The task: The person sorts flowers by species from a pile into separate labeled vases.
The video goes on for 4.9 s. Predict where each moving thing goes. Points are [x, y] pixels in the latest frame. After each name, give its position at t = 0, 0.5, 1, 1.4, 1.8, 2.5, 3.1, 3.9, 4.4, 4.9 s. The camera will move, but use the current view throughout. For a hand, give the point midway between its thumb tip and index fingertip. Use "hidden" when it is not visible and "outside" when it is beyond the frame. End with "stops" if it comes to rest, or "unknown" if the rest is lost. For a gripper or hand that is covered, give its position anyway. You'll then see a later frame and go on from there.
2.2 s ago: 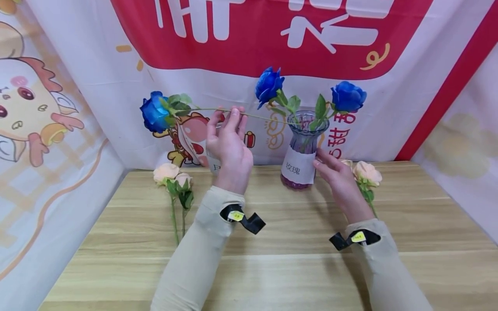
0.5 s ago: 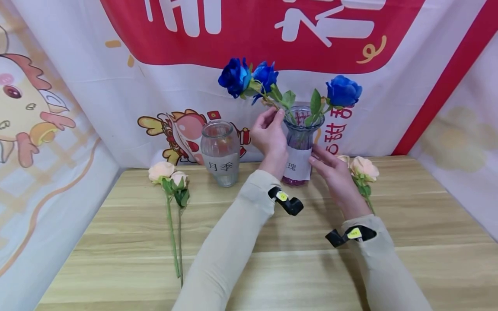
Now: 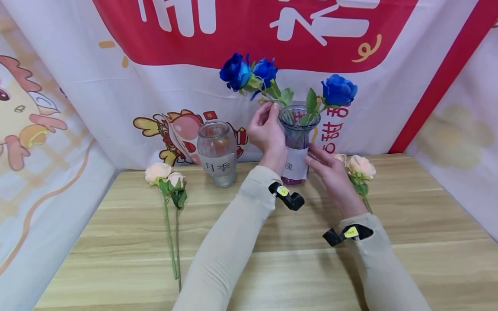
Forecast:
blue rose: [251, 82] [253, 84] [268, 92] [268, 102] stops
left hand: [270, 102] [271, 101] [278, 108] [277, 121] [242, 129] [205, 131] stops

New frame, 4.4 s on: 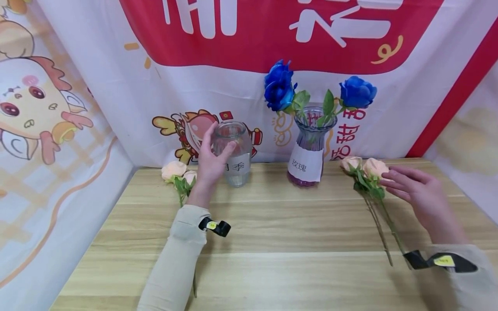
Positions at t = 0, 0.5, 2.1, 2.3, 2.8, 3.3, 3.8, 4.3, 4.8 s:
open peach rose: [377, 188] [377, 188] [383, 177] [387, 171] [394, 163] [403, 165] [416, 167] [421, 167] [408, 166]
right hand: [386, 170] [387, 188] [381, 186] [383, 182] [384, 174] [387, 169] [389, 171] [387, 168] [371, 163]

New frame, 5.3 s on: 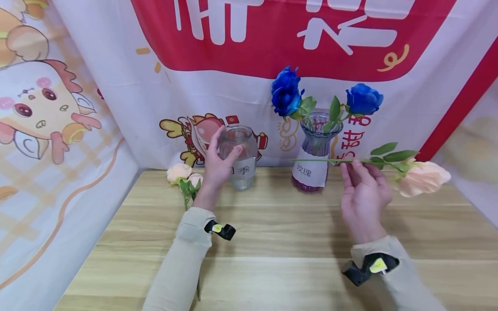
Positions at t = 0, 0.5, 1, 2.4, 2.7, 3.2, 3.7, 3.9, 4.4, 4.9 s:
open peach rose: [389, 162] [366, 149] [341, 146] [289, 116] [277, 116] [259, 118] [246, 136] stops
right hand: [354, 160] [335, 148] [314, 140] [258, 122] [249, 124] [247, 130] [264, 155] [279, 163] [311, 169] [336, 173]

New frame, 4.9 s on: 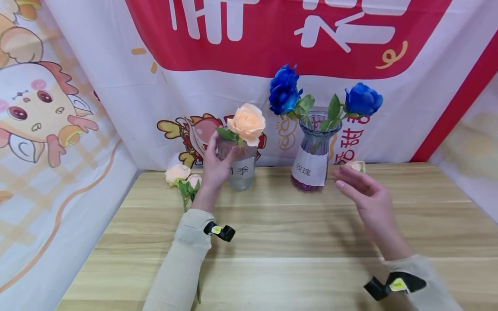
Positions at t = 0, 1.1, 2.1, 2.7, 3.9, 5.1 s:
peach rosebud: [358, 169] [358, 169] [358, 169] [363, 187] [355, 179] [422, 175]
right hand: [335, 172] [376, 174] unknown

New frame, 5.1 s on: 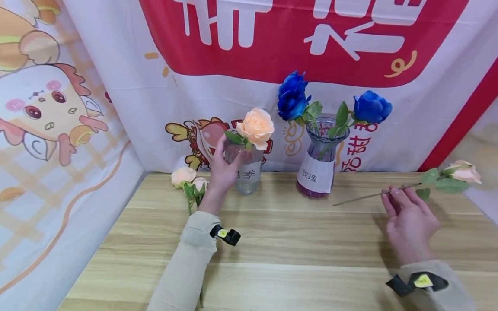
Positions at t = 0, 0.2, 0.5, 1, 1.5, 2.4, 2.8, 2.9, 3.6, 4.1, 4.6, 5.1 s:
peach rosebud: [436, 181] [438, 184] [441, 186] [445, 186] [435, 185] [399, 177] [380, 170] [377, 169] [348, 154] [335, 145] [319, 130] [291, 114]
right hand: [394, 186] [396, 188] [394, 187] [392, 182] [377, 178] [342, 169] [326, 162] [323, 160] [295, 145] [287, 137] [275, 131] [258, 130]

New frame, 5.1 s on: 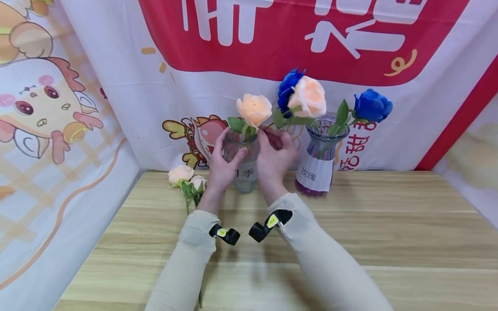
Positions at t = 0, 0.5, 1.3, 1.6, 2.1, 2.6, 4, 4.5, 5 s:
peach rosebud: [292, 112] [269, 108] [262, 119] stops
open peach rose: [186, 190] [186, 190] [186, 190] [186, 190] [186, 190] [186, 190] [186, 190] [190, 190] [177, 179]
left hand: [234, 137] [234, 137] [233, 138] [233, 138] [233, 137] [212, 144] [184, 212] [187, 211] [185, 201]
right hand: [258, 129] [252, 133] [256, 166] stops

